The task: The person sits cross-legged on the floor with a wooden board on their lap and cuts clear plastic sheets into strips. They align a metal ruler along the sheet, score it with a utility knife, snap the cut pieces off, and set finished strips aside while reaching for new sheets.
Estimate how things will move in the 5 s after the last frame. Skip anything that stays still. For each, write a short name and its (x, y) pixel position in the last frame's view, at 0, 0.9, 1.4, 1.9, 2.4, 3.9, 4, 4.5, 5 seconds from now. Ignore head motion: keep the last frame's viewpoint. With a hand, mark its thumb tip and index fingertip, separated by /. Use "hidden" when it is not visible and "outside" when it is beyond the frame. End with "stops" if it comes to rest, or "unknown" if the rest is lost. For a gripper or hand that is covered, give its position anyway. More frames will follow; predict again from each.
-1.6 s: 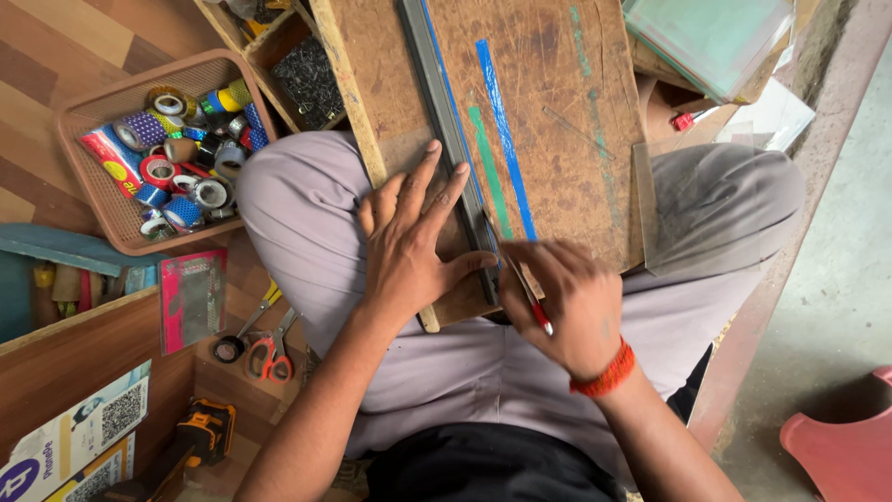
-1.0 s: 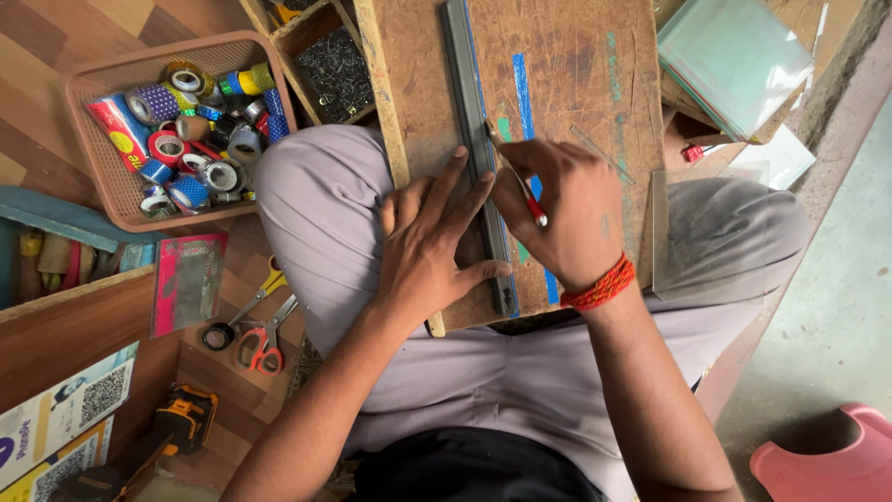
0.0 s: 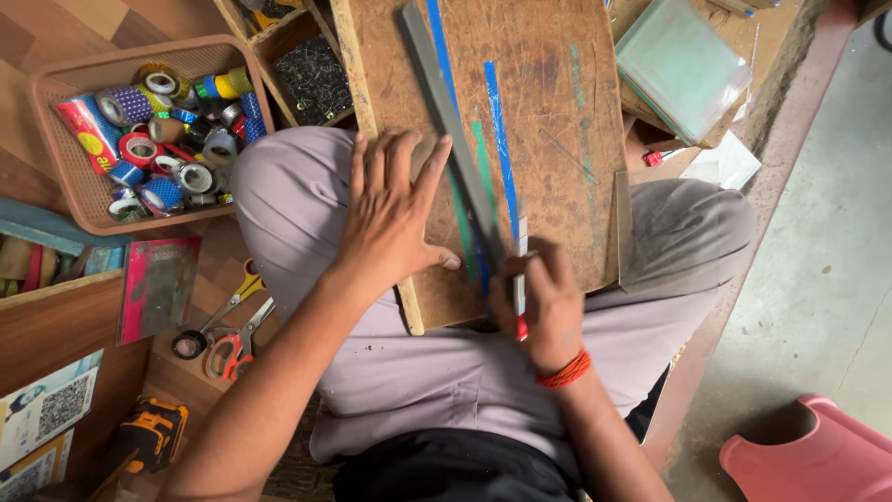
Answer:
red-tipped utility knife: (521, 279) (556, 278) (565, 231) (536, 234) (540, 226) (580, 278) (576, 280) (551, 239) (543, 192)
long grey metal ruler: (456, 146) (495, 114) (507, 108) (516, 104) (514, 102) (498, 143) stops
clear plastic sheet: (425, 206) (455, 222) (446, 201) (448, 207) (452, 202) stops
left hand: (451, 264)/(440, 136) (409, 191)/(400, 175) (383, 206)/(377, 178) (376, 199)/(365, 174) (403, 230)/(392, 200) (522, 263)/(506, 165) stops
right hand: (496, 279)/(507, 267) (531, 268)/(538, 271) (541, 246)/(548, 240) (523, 248)/(521, 243) (525, 238)/(526, 229) (572, 278)/(573, 253) (562, 271)/(566, 251) (535, 231)/(540, 212) (529, 186)/(527, 168)

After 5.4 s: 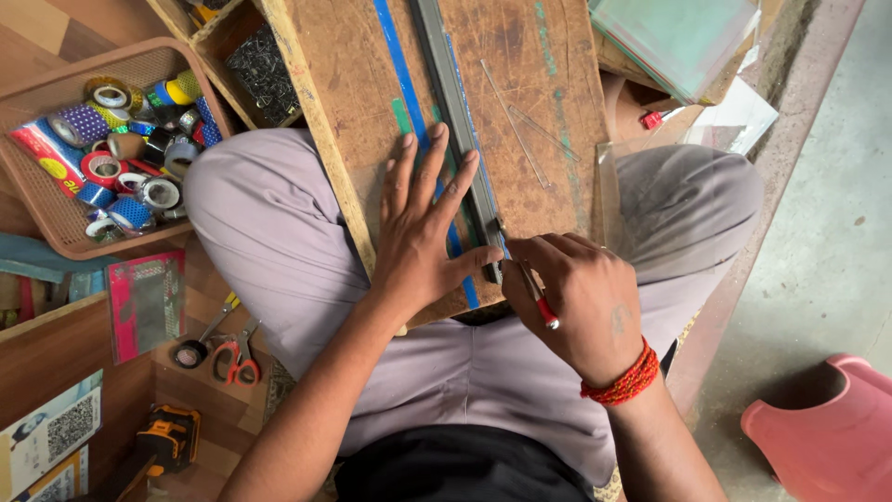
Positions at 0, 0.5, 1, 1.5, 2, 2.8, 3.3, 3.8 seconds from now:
red-tipped utility knife: (528, 276) (544, 237) (544, 255) (576, 223) (716, 46) (764, 18) (595, 193) (722, 264)
long grey metal ruler: (457, 125) (456, 104) (444, 96) stops
clear plastic sheet: (421, 195) (423, 204) (449, 213) (449, 204) outside hidden hidden hidden
clear plastic sheet: hidden hidden hidden hidden hidden (432, 55) (485, 151) (412, 207)
left hand: (507, 253)/(470, 153) (465, 236)/(445, 122) (450, 235)/(425, 178) (407, 205)/(405, 163) outside (411, 54)/(406, 15) (452, 169)/(454, 150) (375, 205)/(380, 182)
right hand: (507, 272)/(510, 249) (522, 247)/(534, 226) (500, 252)/(527, 240) (549, 215)/(565, 200) (655, 95)/(705, 33) (675, 98)/(752, 11) (512, 218)/(570, 183) (682, 238)/(709, 257)

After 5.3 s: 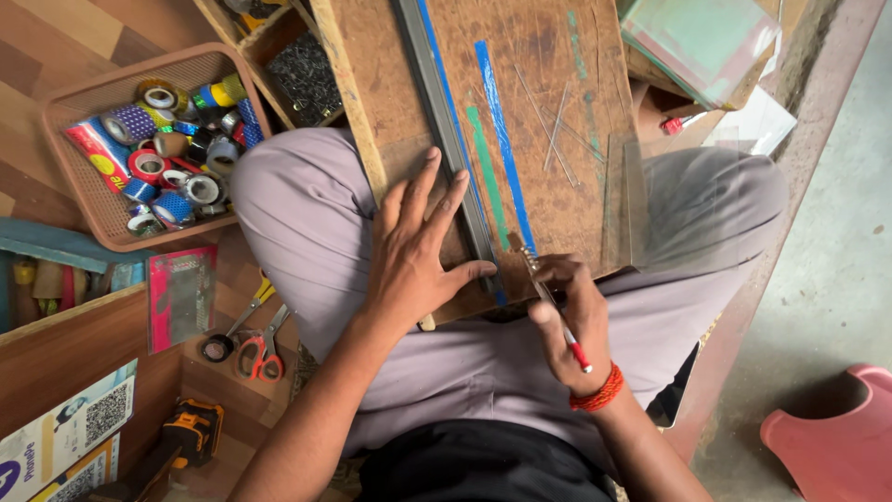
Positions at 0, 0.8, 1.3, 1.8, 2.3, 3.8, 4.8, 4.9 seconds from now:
red-tipped utility knife: (552, 304) (530, 293) (493, 175) (502, 188) (530, 289) (525, 285) (607, 217) (577, 230)
long grey metal ruler: (452, 144) (456, 144) (441, 134) (440, 140) (436, 134) (436, 134) (500, 84) (490, 82)
clear plastic sheet: (425, 206) (426, 206) (424, 202) (426, 204) (425, 206) (448, 235) (453, 203) (453, 195)
left hand: (492, 269)/(462, 170) (491, 272)/(463, 172) (493, 274)/(461, 174) (490, 273)/(460, 173) (475, 257)/(445, 155) (435, 229)/(426, 173) (409, 223)/(396, 177) (405, 210)/(385, 164)
right hand: (528, 299)/(540, 276) (512, 286)/(515, 263) (470, 172)/(476, 144) (470, 180)/(480, 175) (494, 291)/(506, 271) (502, 288)/(513, 286) (576, 214)/(589, 208) (550, 228)/(563, 222)

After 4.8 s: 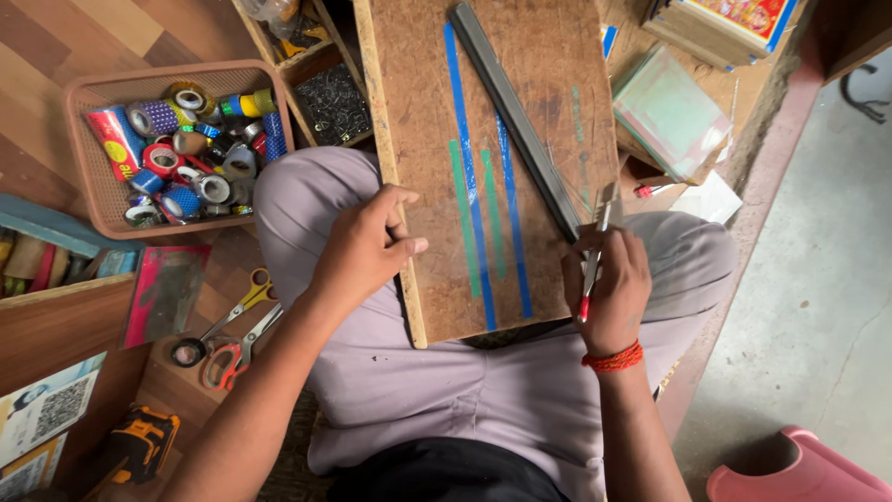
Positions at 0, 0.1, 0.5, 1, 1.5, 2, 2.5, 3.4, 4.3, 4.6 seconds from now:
red-tipped utility knife: (595, 257) (569, 265) (539, 280) (589, 266) (592, 319) (558, 284) (548, 240) (550, 288) (566, 285) (620, 249)
long grey metal ruler: (523, 132) (514, 130) (522, 135) (522, 141) (501, 168) (495, 160) (496, 164) (506, 163) (508, 151) (508, 151)
clear plastic sheet: (460, 230) (462, 222) (461, 227) (464, 224) (465, 225) (463, 223) (462, 220) (456, 226) (481, 250) (452, 191)
left hand: (418, 242)/(412, 200) (416, 231)/(406, 186) (451, 204)/(454, 180) (507, 248)/(504, 185) (522, 287)/(510, 188) (528, 288)/(509, 188) (527, 288)/(509, 190) (484, 279)/(471, 199) (472, 267)/(449, 218) (421, 172)/(423, 148)
right hand: (569, 251)/(581, 247) (545, 261)/(558, 257) (525, 281)/(527, 273) (569, 273)/(576, 259) (573, 300)/(572, 286) (543, 282)/(551, 261) (533, 233)/(538, 219) (529, 291)/(544, 274) (534, 287)/(549, 283) (590, 242)/(608, 234)

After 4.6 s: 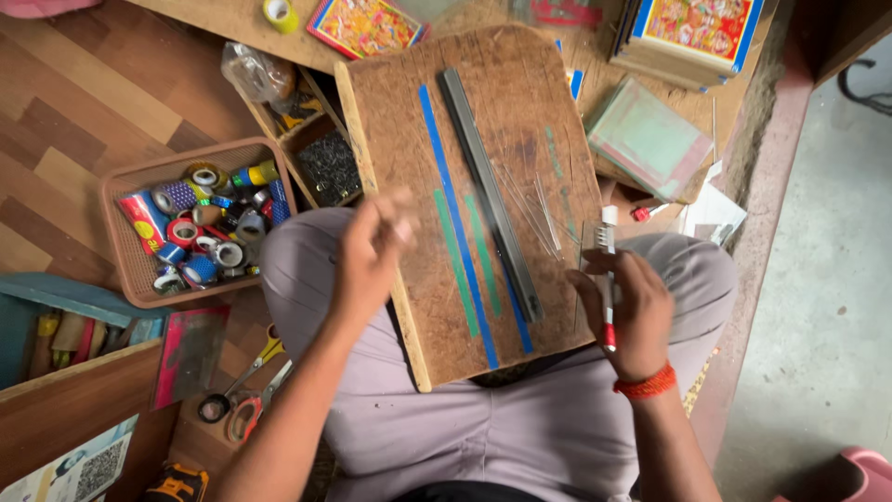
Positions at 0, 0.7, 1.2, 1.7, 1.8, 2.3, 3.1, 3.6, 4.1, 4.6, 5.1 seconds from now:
red-tipped utility knife: (608, 279) (732, 183) (713, 151) (721, 201) (682, 222) (526, 310) (534, 317) (503, 348) (531, 345) (503, 320) (484, 237)
long grey metal ruler: (491, 195) (491, 195) (491, 195) (491, 195) (491, 195) (491, 195) (489, 192) (451, 214) stops
clear plastic sheet: (439, 237) (382, 26) hidden hidden hidden hidden hidden hidden hidden hidden hidden
clear plastic sheet: hidden hidden (427, 11) (586, 158) (575, 184) (441, 262) (431, 269) stops
left hand: (409, 223)/(408, 201) outside (429, 26)/outside (580, 159)/(604, 98) (574, 176)/(595, 131) (425, 287)/(395, 238) (450, 287)/(452, 256) (475, 309)/(448, 224) (474, 320)/(453, 227) stops
right hand: (578, 274)/(594, 265) (671, 196)/(726, 166) (654, 198)/(706, 142) (669, 230)/(708, 189) (642, 248)/(669, 210) (491, 325)/(510, 309) (519, 322)/(523, 311) (479, 357)/(491, 344) (512, 343)/(512, 324) (489, 317)/(489, 294) (466, 229)/(469, 214)

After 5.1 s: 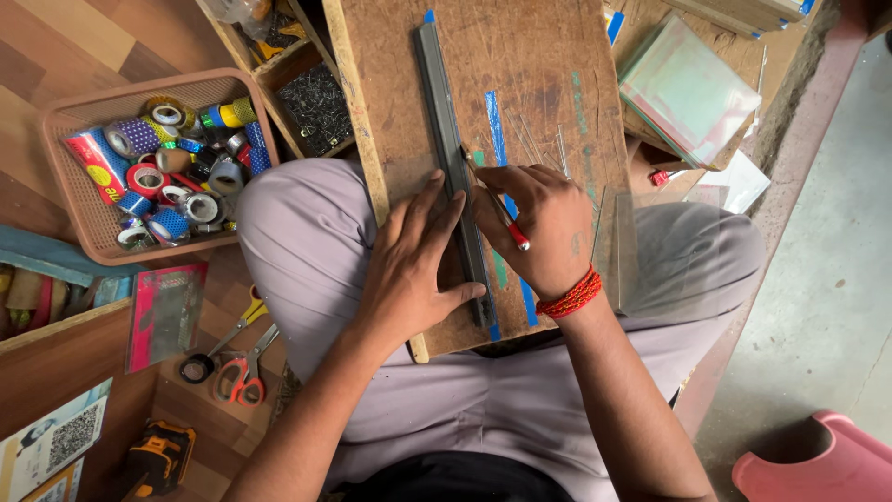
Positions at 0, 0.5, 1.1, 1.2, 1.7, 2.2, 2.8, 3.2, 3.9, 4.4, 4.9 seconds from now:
red-tipped utility knife: (498, 204) (495, 193) (508, 318) (511, 306) (536, 303) (525, 310) (592, 258) (580, 256) (547, 269) (530, 279) (576, 264)
long grey metal ruler: (457, 176) (455, 178) (458, 186) (457, 183) (474, 152) (474, 152) (474, 152) (498, 134) (506, 125) (506, 125) (505, 133)
clear plastic sheet: (426, 234) (426, 236) (426, 233) (426, 232) (456, 240) (444, 251) (414, 234) (448, 248) (455, 235) (458, 240) (464, 235)
left hand: (480, 296)/(458, 193) (478, 293)/(457, 193) (457, 279)/(440, 172) (453, 279)/(441, 163) (446, 252)/(440, 176) (435, 254)/(417, 187) (368, 210)/(358, 192) (388, 253)/(378, 212) (402, 237)/(387, 190) (466, 230)/(470, 192) (505, 230)/(498, 172)
right hand: (477, 194)/(481, 175) (466, 186)/(488, 191) (470, 328)/(498, 304) (485, 310)/(499, 294) (506, 299)/(518, 292) (492, 304)/(508, 301) (552, 263)/(569, 256) (551, 254)/(570, 248) (528, 264)/(534, 257) (517, 279)/(517, 265) (565, 266)/(564, 251)

